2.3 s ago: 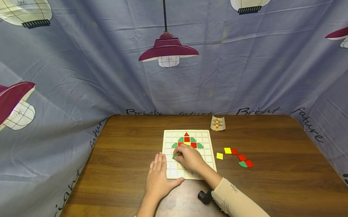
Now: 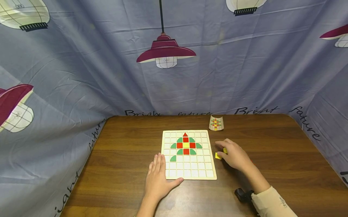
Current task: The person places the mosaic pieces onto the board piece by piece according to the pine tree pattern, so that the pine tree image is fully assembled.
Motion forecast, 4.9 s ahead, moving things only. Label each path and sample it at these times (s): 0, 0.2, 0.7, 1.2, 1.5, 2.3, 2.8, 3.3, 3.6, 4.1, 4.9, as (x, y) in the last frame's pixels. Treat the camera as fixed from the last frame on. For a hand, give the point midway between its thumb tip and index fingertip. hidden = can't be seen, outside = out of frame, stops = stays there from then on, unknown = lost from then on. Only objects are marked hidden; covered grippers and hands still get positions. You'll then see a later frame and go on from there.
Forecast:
red square tile: (233, 151) (233, 151) (234, 150) (206, 148) (187, 154) (179, 158) stops
yellow square tile: (225, 150) (225, 150) (225, 150) (225, 150) (225, 150) (225, 150) (225, 150) (225, 150) (225, 150) (226, 150) (209, 149)
right hand: (220, 149) (233, 150) (235, 151) (208, 150) (189, 155) (181, 159) (182, 160) (194, 157) (216, 150) (227, 151) (210, 151)

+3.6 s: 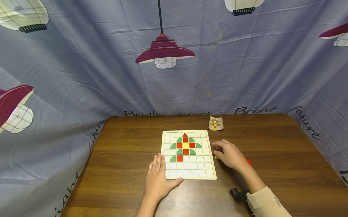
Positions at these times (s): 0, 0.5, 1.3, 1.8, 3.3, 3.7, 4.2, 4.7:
yellow square tile: (225, 150) (226, 150) (209, 149) (188, 156) stops
right hand: (216, 149) (227, 151) (209, 151) (188, 158) (187, 161) (202, 154) (240, 152) (246, 157)

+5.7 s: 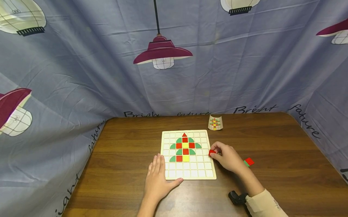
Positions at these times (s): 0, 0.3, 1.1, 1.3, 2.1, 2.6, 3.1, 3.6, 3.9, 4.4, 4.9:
red square tile: (212, 153) (197, 156) (193, 157) stops
green quarter-circle tile: (246, 163) (246, 163) (246, 163) (246, 163) (244, 163) (244, 162) (240, 163) (238, 161) (235, 160) (223, 156) (200, 156)
right hand: (215, 154) (200, 157) (194, 158) (194, 159) (217, 157) (246, 164) (245, 166) (240, 163) (238, 162) (226, 159) (202, 158)

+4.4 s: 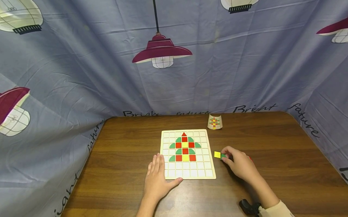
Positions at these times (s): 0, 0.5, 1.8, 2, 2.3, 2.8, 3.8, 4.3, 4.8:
green quarter-circle tile: (223, 156) (200, 155) stops
red square tile: (249, 160) (249, 160) (249, 160) (249, 160) (248, 160) (239, 157) (186, 161) (186, 164) (186, 165)
right hand: (225, 158) (202, 157) (210, 157) (226, 155) (248, 157) (241, 159) (190, 163) (189, 165) (189, 167)

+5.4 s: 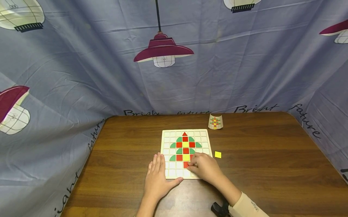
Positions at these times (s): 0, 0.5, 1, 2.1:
right hand: (191, 169) (213, 154) (221, 156) unknown

